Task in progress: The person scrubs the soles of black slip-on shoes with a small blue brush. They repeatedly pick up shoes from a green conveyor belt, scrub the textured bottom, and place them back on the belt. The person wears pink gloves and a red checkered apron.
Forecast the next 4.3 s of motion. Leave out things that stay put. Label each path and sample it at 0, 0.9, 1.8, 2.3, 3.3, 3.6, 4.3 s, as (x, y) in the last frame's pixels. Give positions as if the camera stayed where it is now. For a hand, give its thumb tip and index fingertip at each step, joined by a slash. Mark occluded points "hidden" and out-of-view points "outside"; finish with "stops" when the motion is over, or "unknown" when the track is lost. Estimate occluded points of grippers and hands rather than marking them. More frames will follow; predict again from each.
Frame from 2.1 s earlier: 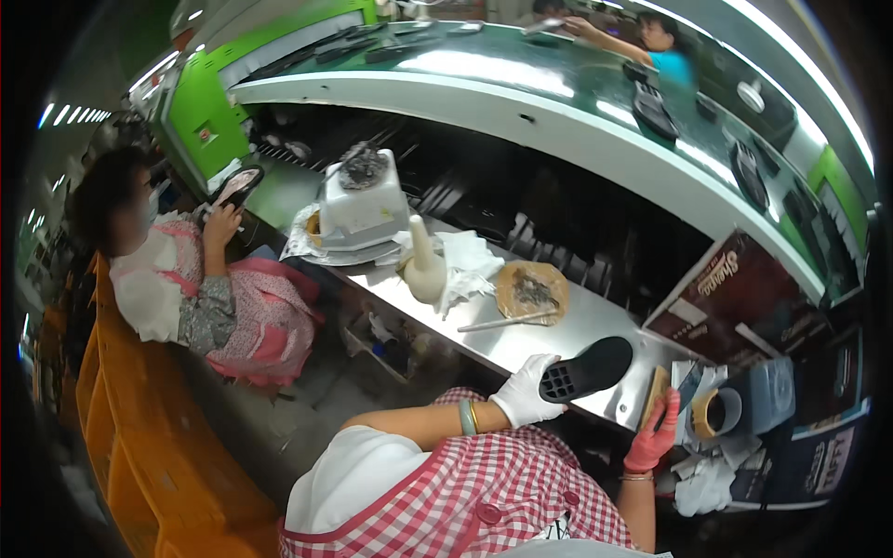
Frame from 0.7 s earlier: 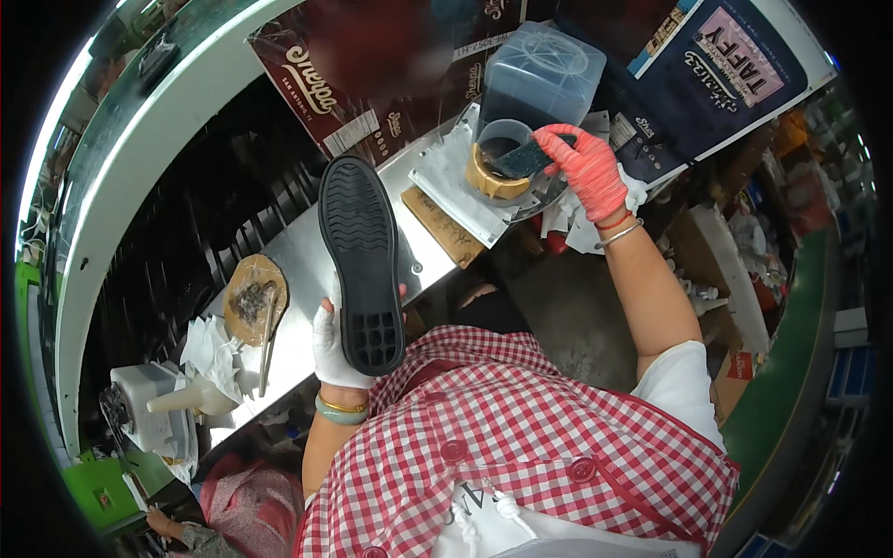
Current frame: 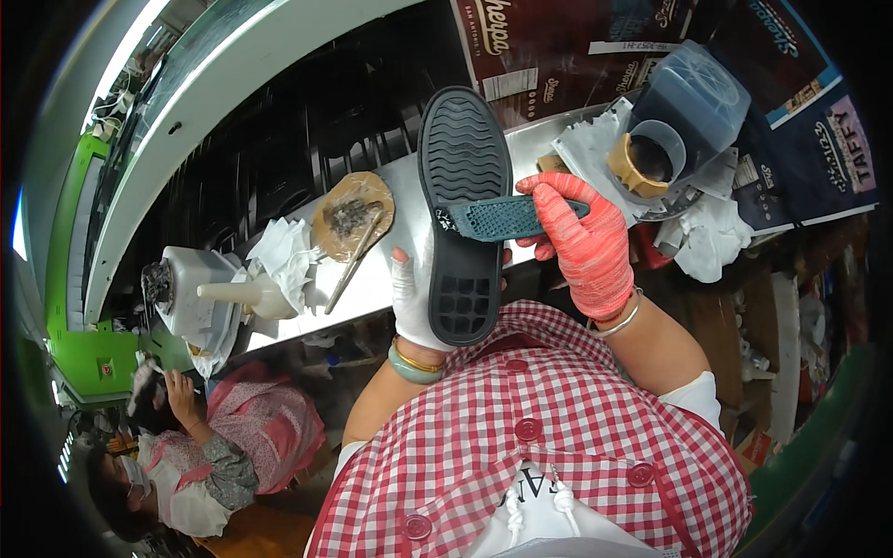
black shoe sole: (465, 216) (451, 207) (464, 314) (504, 308) (459, 245) (478, 210) (482, 190)
small blue brush: (509, 218) (475, 298) (449, 313) (483, 303) (666, 158) (670, 168) (519, 219)
left hand: (385, 248)/(464, 217) (373, 230)/(454, 198) (423, 223)/(512, 256) (420, 222)/(506, 265) (409, 278)/(457, 266) (428, 237)/(481, 226) (429, 256)/(493, 220)
right hand: (540, 192)/(524, 188) (502, 280)/(489, 272) (436, 288)/(444, 289) (485, 278)/(483, 281) (686, 147)/(680, 145) (701, 156)/(688, 158) (556, 200)/(534, 191)

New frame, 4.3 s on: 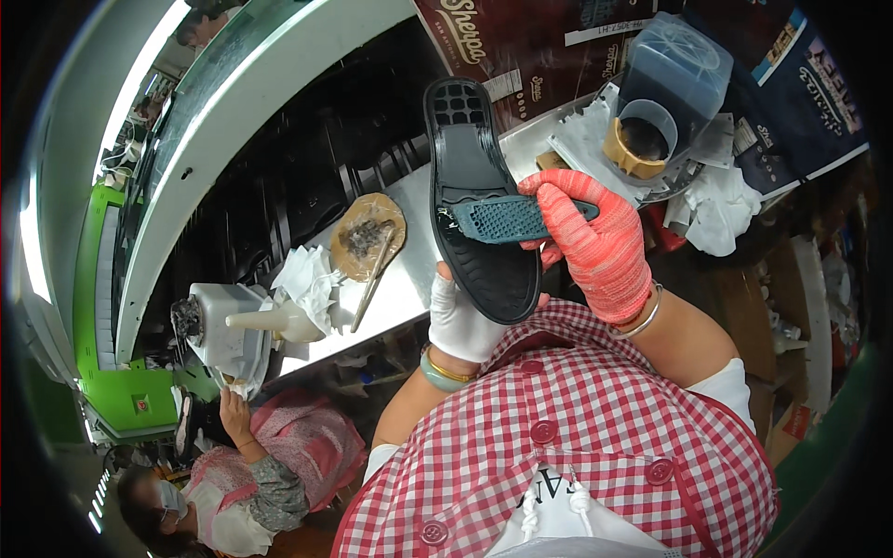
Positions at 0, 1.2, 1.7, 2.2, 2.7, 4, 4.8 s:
black shoe sole: (477, 195) (484, 203) (500, 219) (489, 275) (468, 271) stops
small blue brush: (511, 218) (519, 234) (503, 296) (440, 291) (422, 274) (536, 241) (471, 278)
left hand: (434, 264)/(494, 222) (439, 281)/(505, 232) (421, 262)/(481, 237) (418, 257)/(474, 256) (398, 251)/(430, 261) (397, 237)/(426, 258) (388, 266)/(426, 268)
right hand: (543, 194)/(523, 189) (550, 206)/(532, 210) (526, 270)/(513, 268) (439, 264)/(441, 271) (414, 250)/(423, 254) (543, 216)/(541, 222) (513, 288)/(496, 270)

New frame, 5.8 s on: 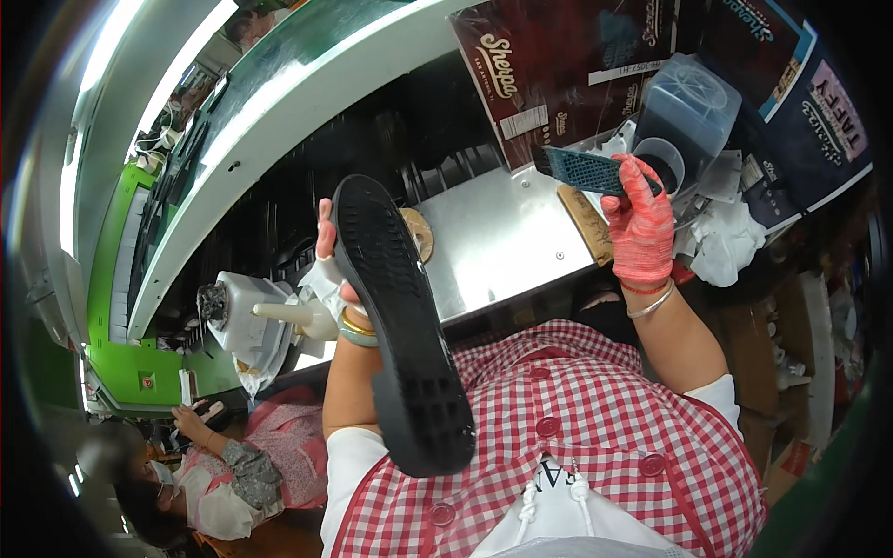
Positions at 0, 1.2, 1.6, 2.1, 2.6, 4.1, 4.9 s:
black shoe sole: (400, 328) (329, 96) (337, 11) stops
small blue brush: (589, 170) (557, 198) (537, 198) (496, 201) (498, 196) hidden hidden
left hand: (342, 292)/(315, 222) (270, 136)/(341, 78) (512, 210)/(506, 177) (587, 281)/(590, 266) (573, 283)/(583, 268) (646, 142)/(651, 138) (637, 134)/(636, 134)
right hand: (631, 167)/(622, 160) (586, 203)/(579, 193) (550, 220)/(551, 202) (501, 234)/(486, 221) (502, 233)/(495, 223) (494, 239)/(487, 226) (491, 244)/(482, 227)

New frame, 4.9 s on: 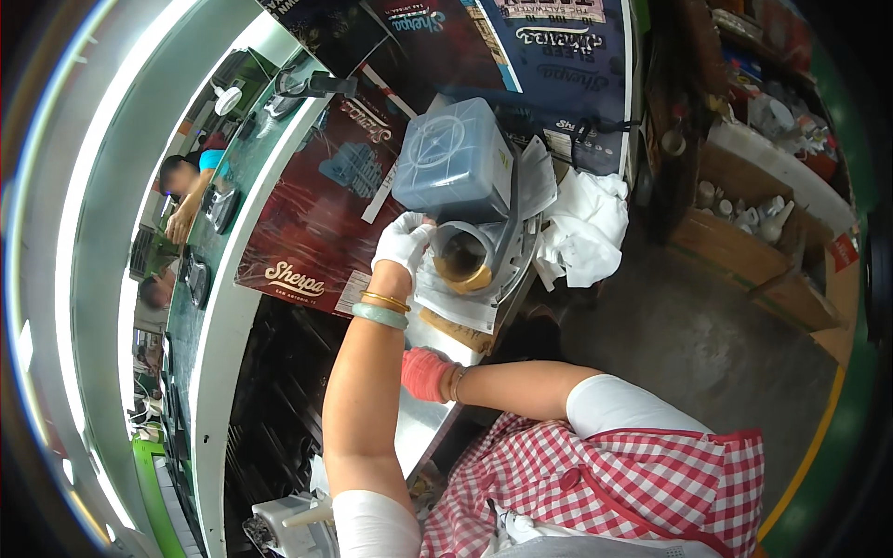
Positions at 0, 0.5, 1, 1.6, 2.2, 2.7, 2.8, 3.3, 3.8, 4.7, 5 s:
left hand: (433, 225)/(434, 224) (448, 231)/(456, 218) (447, 228)/(449, 222) (445, 229)/(445, 220) (450, 224)/(451, 218) (442, 235)/(453, 228) (440, 236)/(453, 228) (437, 265)/(436, 255) (533, 363)/(536, 347) (554, 369)/(540, 360) (552, 373)/(540, 359)

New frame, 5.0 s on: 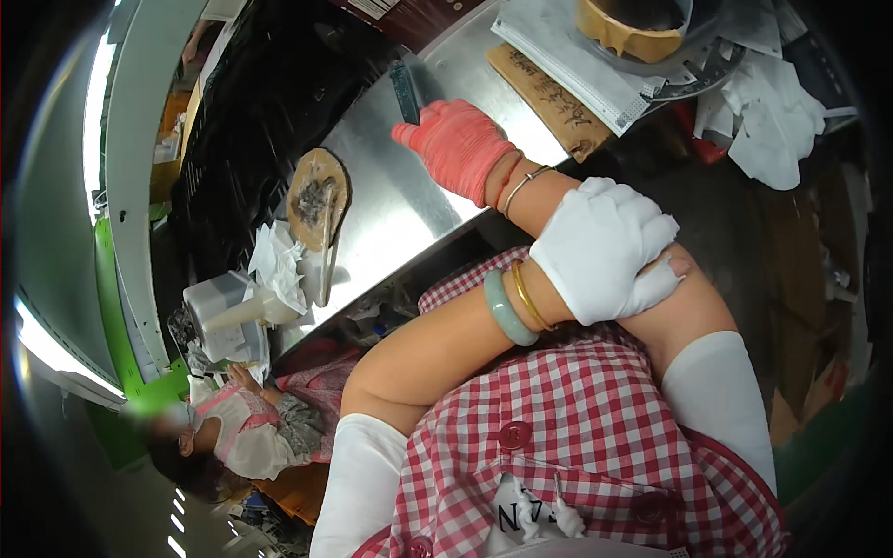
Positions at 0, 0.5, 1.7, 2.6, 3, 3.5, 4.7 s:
small blue brush: (406, 93) (416, 94) (421, 87) (458, 110) (456, 107) (407, 81) outside
black shoe sole: hidden hidden hidden (126, 151) (136, 141) (137, 197) (433, 145)
left hand: (669, 269)/(659, 233) (638, 297)/(665, 244) (644, 282)/(660, 240) (132, 172)/(117, 189) (136, 169)/(132, 170) (198, 302)/(171, 306) (387, 183)/(432, 144)
right hand: (433, 141)/(411, 132) (435, 139)/(415, 132) (439, 131)/(427, 124) (475, 172)/(462, 159) (470, 165)/(459, 153) (492, 143)/(447, 84) outside

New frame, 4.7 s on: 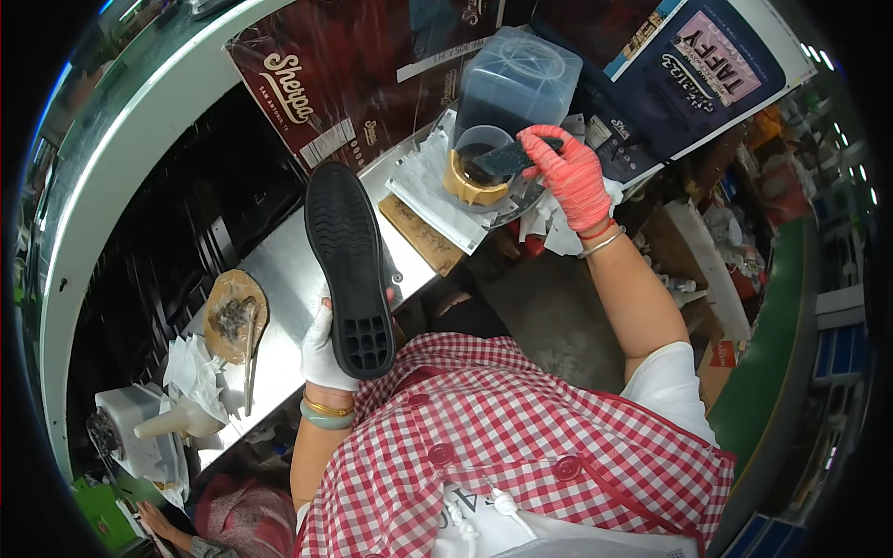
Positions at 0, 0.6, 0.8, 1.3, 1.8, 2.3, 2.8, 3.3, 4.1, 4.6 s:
small blue brush: (509, 159) (499, 178) (419, 251) (365, 295) (359, 335) (349, 365) (332, 384) (314, 404) (402, 312) (495, 165)
black shoe sole: (352, 271) (350, 280) (340, 282) (337, 285) (327, 272) (331, 283) (356, 313) (370, 363) (351, 345) (320, 301)
left hand: (322, 298)/(348, 270) (295, 313)/(341, 276) (283, 322)/(338, 279) (276, 330)/(334, 281) (272, 314)/(319, 265) (265, 312)/(322, 264) (274, 306)/(358, 283) (297, 301)/(375, 313) (285, 329)/(343, 310) (280, 359)/(320, 330)
right hand: (526, 141)/(521, 140) (539, 156)/(528, 156) (450, 210)/(437, 213) (382, 264)/(374, 263) (372, 314)/(364, 307) (362, 345)/(351, 335) (331, 357)/(327, 354) (297, 392)/(309, 386) (426, 272)/(421, 278) (512, 142)/(507, 143)

